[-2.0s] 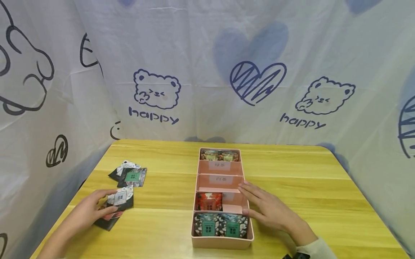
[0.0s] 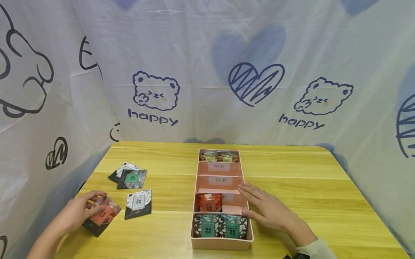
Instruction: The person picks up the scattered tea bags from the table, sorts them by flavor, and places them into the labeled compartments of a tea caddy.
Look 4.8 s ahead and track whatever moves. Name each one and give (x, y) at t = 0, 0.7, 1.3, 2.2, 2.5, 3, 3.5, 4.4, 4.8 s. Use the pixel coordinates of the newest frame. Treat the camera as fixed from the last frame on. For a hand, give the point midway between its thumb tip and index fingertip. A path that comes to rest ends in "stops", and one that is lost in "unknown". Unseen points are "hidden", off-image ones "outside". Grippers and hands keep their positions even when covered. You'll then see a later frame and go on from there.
red and black tea bag: (102, 216) (122, 200) (144, 191) (183, 185) (195, 186) (210, 193) (219, 196) (227, 202) (230, 204)
left hand: (111, 196) (128, 186) (148, 177) (183, 171) (194, 173) (210, 178) (218, 180) (224, 188) (226, 192)

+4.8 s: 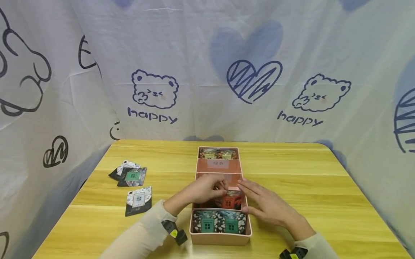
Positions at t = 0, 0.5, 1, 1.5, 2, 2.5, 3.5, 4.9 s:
left hand: (224, 188) (227, 192) (229, 193) (223, 185) (206, 178) (185, 178) (154, 186) (145, 190)

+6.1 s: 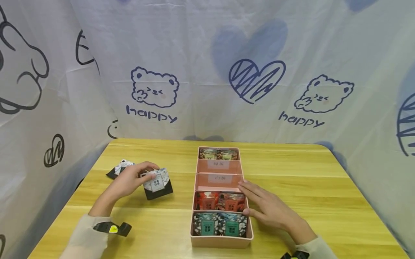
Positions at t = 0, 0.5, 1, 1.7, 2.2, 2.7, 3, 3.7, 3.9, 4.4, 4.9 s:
white and black tea bag: (158, 183) (173, 177) (188, 171) (206, 169) (211, 176) (211, 182) stops
left hand: (160, 171) (175, 163) (189, 158) (207, 156) (213, 163) (214, 171) (216, 175) (210, 174) (208, 171) (192, 168) (173, 168)

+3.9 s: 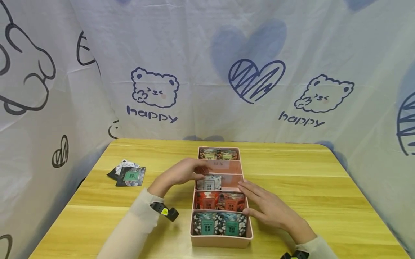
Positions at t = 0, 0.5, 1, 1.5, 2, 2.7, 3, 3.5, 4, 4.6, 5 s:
green and black tea bag: (131, 176) (131, 176) (131, 176) (131, 176) (131, 176) (132, 175) (133, 176) (134, 178) (135, 180) (141, 180) (146, 176)
left hand: (208, 171) (192, 168) (173, 168) (161, 169) (153, 170) (143, 171) (143, 172) (145, 173) (147, 172) (150, 169) (151, 167)

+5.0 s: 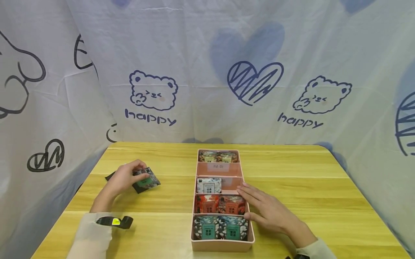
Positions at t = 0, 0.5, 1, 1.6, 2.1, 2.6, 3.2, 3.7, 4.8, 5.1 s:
green and black tea bag: (145, 180) (151, 179) (155, 179) (168, 174) (179, 171) (190, 167) (205, 161) (216, 158) (222, 170) (222, 170)
left hand: (151, 170) (154, 169) (158, 167) (172, 162) (183, 160) (193, 155) (203, 151) (212, 148) (220, 162) (220, 165)

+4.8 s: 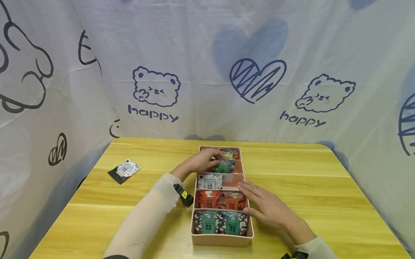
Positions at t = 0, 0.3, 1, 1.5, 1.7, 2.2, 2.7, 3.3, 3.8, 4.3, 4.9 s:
left hand: (221, 159) (221, 162) (212, 159) (193, 157) (185, 157) (166, 157) (147, 159) (136, 161) (132, 162) (132, 163) (136, 162)

